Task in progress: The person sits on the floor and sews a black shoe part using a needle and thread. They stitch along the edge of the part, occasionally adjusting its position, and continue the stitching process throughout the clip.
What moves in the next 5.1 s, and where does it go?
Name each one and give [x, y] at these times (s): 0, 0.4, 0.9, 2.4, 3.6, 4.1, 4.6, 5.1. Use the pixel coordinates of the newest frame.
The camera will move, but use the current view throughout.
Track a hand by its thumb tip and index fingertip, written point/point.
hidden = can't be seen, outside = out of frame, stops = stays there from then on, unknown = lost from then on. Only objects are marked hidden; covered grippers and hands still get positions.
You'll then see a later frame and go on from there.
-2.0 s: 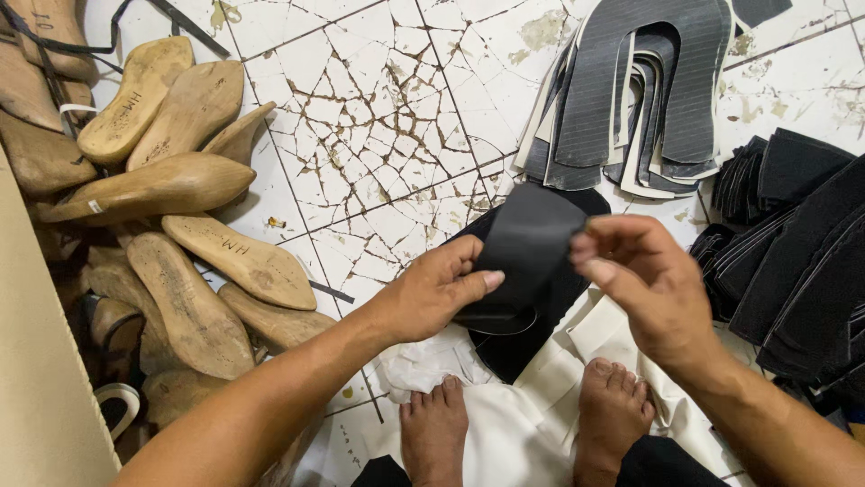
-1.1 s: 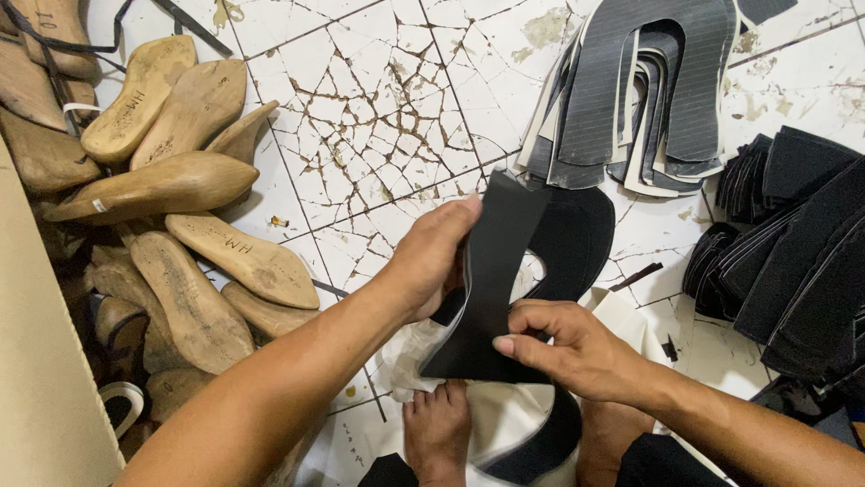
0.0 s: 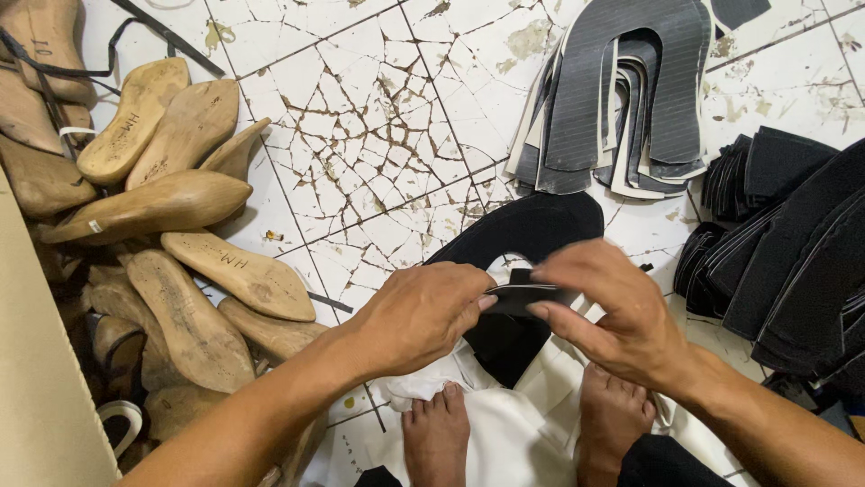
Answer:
black curved leather shoe upper piece: [520, 298] [534, 295] [503, 353] [574, 249] [527, 348] [520, 354] [512, 362] [508, 367]
left hand: [491, 302]/[483, 288] [507, 296]/[511, 266] [503, 339]/[512, 317] [440, 273]/[449, 253] [511, 306]/[516, 277] [503, 313]/[516, 274] [499, 330]/[516, 296] [502, 333]/[519, 297]
right hand: [544, 313]/[544, 275] [557, 301]/[554, 284] [541, 335]/[525, 339] [650, 227]/[661, 214] [529, 315]/[525, 305] [531, 325]/[522, 315] [534, 329]/[522, 337] [539, 331]/[526, 341]

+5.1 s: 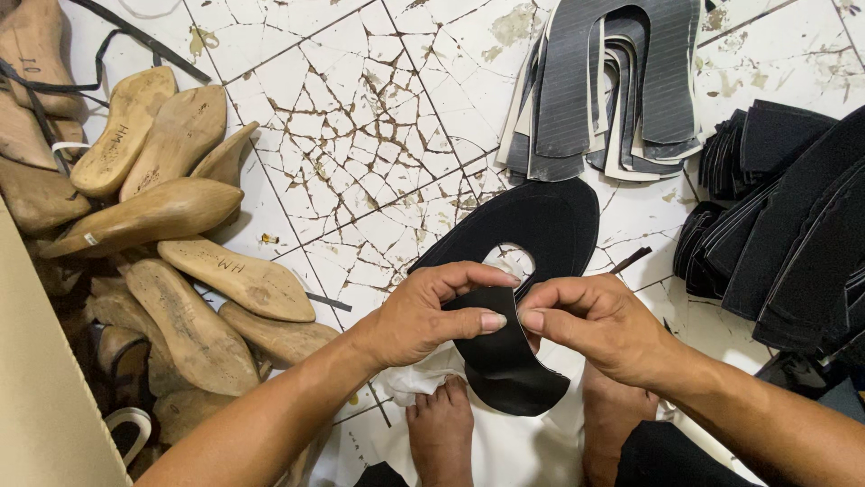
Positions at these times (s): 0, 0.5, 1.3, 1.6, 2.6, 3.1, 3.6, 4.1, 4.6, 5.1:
black curved leather shoe upper piece: [503, 357] [498, 359] [498, 354] [512, 349] [480, 378] [486, 375] [512, 360] [513, 364] [512, 368] [506, 374]
left hand: [495, 322]/[512, 286] [497, 322]/[513, 288] [502, 317]/[510, 266] [509, 315]/[504, 302] [501, 315]/[499, 312] [505, 319]/[510, 303] [499, 318]/[508, 310] [504, 333]/[510, 325] [500, 335]/[511, 331] [500, 344]/[503, 336]
right hand: [533, 319]/[522, 329] [534, 320]/[521, 331] [535, 323]/[536, 332] [539, 311]/[537, 316] [521, 333]/[519, 323] [536, 331]/[529, 335] [532, 321]/[520, 328] [533, 326]/[519, 336] [532, 332]/[519, 342] [529, 341]/[518, 350]

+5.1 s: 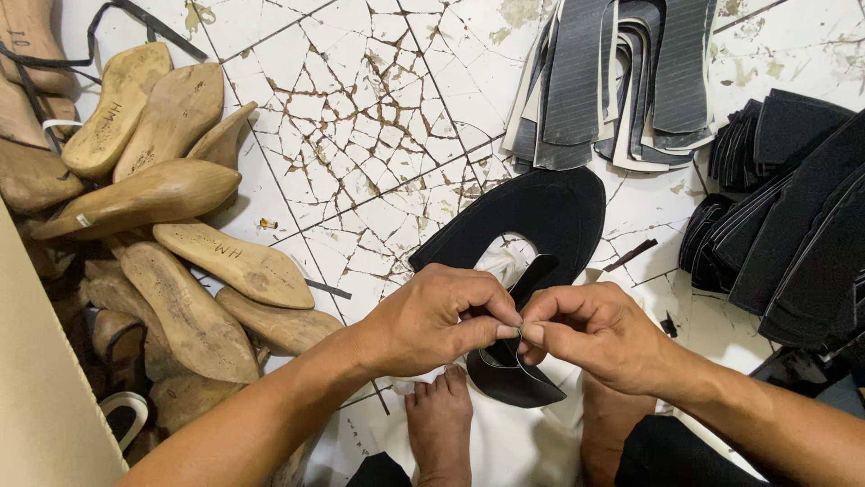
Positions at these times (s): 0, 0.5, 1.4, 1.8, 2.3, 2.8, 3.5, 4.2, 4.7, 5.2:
right hand: [535, 333]/[524, 341] [535, 331]/[527, 348] [545, 345]/[530, 358] [539, 343]/[526, 356] [537, 340]/[524, 351] [533, 339]/[521, 350] [535, 337]/[526, 347] [541, 348]/[524, 355] [536, 348]/[528, 353] [536, 334]/[529, 339]

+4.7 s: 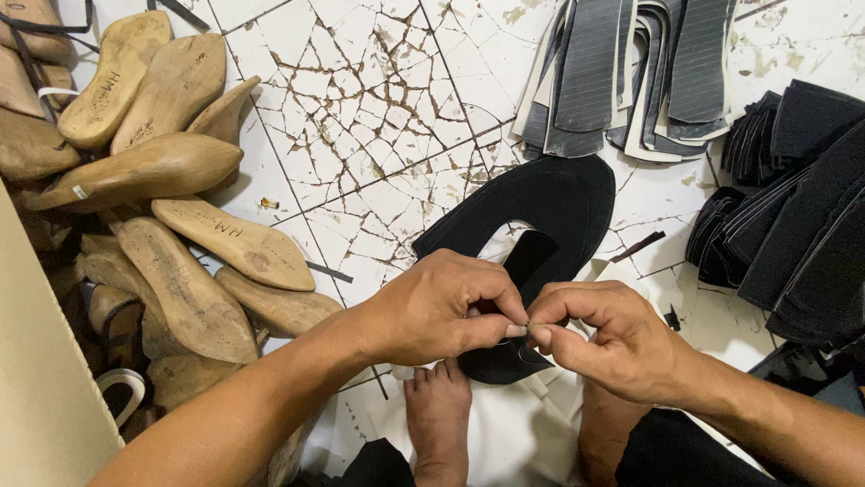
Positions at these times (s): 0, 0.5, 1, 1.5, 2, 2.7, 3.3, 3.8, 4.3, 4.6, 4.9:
black curved leather shoe upper piece: [506, 356] [504, 345] [503, 344] [503, 343] [500, 347] [501, 346] [501, 345] [502, 328] [523, 269] [530, 270] [535, 265]
left hand: [507, 331]/[514, 320] [508, 318]/[514, 311] [509, 317]/[518, 308] [507, 317]/[517, 308] [506, 321]/[513, 311] [508, 319]/[515, 310] [508, 319]/[515, 310] [522, 302]/[522, 278] [532, 291]/[531, 284] [534, 293]/[529, 287] [542, 295]/[531, 292]
right hand: [543, 337]/[534, 342] [543, 323]/[535, 328] [551, 323]/[540, 327] [548, 327]/[536, 328] [544, 329]/[539, 328] [551, 326]/[540, 328] [544, 329]/[540, 327] [551, 307]/[547, 308] [550, 291]/[549, 292] [551, 292]/[551, 292] [557, 292]/[558, 290]

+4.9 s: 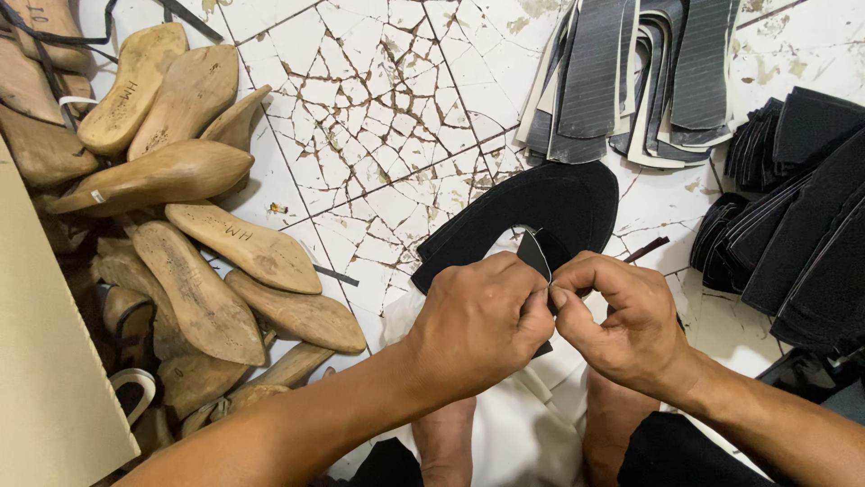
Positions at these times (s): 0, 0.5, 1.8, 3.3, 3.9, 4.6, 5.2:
right hand: [559, 298]/[560, 296] [552, 303]/[555, 298] [551, 309]/[552, 305] [547, 301]/[542, 300] [546, 300]/[540, 292] [547, 297]/[542, 297] [551, 301]/[547, 297]

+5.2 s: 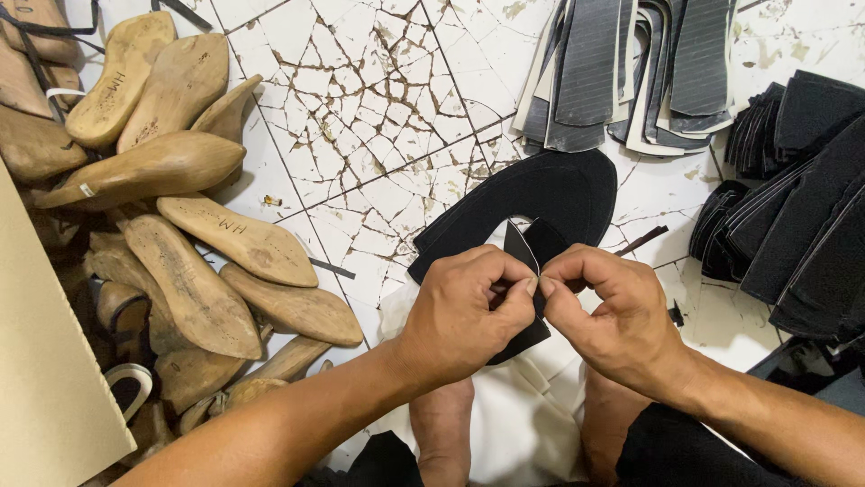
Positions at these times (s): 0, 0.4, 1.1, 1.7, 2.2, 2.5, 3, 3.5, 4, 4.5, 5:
black curved leather shoe upper piece: [530, 266] [526, 265] [527, 266] [518, 295] [519, 287] [522, 287] [531, 279] [531, 280] [527, 277] [526, 276] [530, 284]
left hand: [531, 288]/[527, 286] [529, 286]/[521, 283] [529, 287]/[521, 284] [522, 267]/[509, 214] [510, 279]/[510, 271] [509, 273]/[507, 263] [533, 304]/[544, 310] [530, 301]/[540, 313] [528, 300]/[535, 311] [526, 303]/[534, 314] [526, 301]/[518, 283]
right hand: [548, 291]/[544, 287] [544, 291]/[539, 287] [545, 292]/[541, 288] [558, 309]/[553, 304] [560, 295]/[552, 299] [566, 303]/[568, 289] [570, 303]/[577, 299] [567, 315]/[565, 304] [563, 315]/[558, 302] [559, 314]/[556, 302] [556, 312]/[558, 294]

